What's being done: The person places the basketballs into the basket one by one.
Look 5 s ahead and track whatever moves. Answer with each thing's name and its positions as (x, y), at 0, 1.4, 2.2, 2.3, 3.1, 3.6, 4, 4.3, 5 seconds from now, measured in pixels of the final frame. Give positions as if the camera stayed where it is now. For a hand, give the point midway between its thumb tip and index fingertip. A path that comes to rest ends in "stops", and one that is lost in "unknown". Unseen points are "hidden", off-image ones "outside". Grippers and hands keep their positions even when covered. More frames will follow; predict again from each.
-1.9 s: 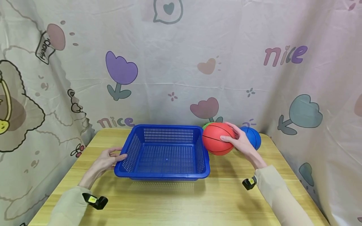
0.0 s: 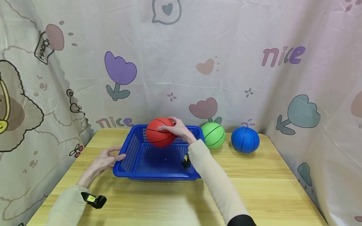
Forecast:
red basketball: (161, 132) (150, 143) stops
right hand: (159, 122) (147, 133) (147, 137) (147, 137) (145, 136) (145, 137) (145, 137) (146, 137) (195, 116)

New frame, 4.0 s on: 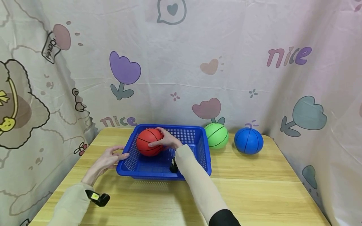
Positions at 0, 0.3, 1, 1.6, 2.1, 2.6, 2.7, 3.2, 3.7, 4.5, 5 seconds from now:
green basketball: (216, 136) (216, 136) (216, 136) (216, 136) (219, 141) (220, 145) (220, 146) (220, 147) (222, 136) (187, 145) (174, 154)
right hand: (148, 137) (149, 137) (198, 116) (213, 126) (218, 130) (218, 137) (218, 138) (220, 138) (224, 128) (188, 135) (171, 143)

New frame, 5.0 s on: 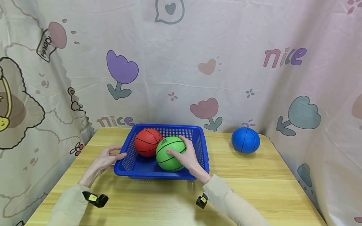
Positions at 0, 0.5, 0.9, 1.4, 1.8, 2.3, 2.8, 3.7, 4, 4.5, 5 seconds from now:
green basketball: (172, 154) (168, 157) stops
right hand: (169, 143) (165, 147) (163, 148) (165, 153) (163, 152) (163, 153) (163, 153) (168, 147) (206, 129) (246, 135) (244, 136)

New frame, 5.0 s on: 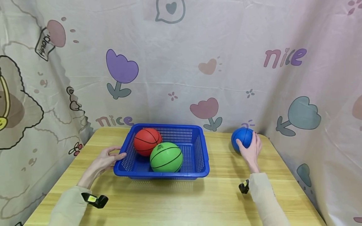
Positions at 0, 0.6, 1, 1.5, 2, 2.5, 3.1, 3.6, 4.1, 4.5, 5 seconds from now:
blue basketball: (245, 141) (245, 144) (244, 145) (243, 146) (243, 146) (244, 146) (232, 135) (218, 129) (205, 128) (196, 129) (190, 133)
right hand: (244, 136) (249, 136) (247, 139) (246, 140) (245, 140) (246, 140) (234, 128) (220, 122) (206, 122) (195, 122) (188, 127)

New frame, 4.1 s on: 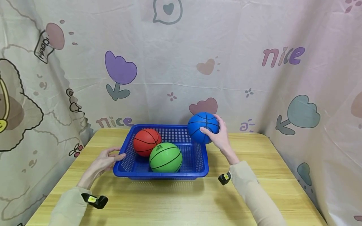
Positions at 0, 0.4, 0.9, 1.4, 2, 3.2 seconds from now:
blue basketball: (204, 128) (195, 129) (189, 133) (186, 136) (185, 137) (185, 140)
right hand: (205, 121) (194, 122) (187, 127) (183, 129) (182, 130) (183, 134)

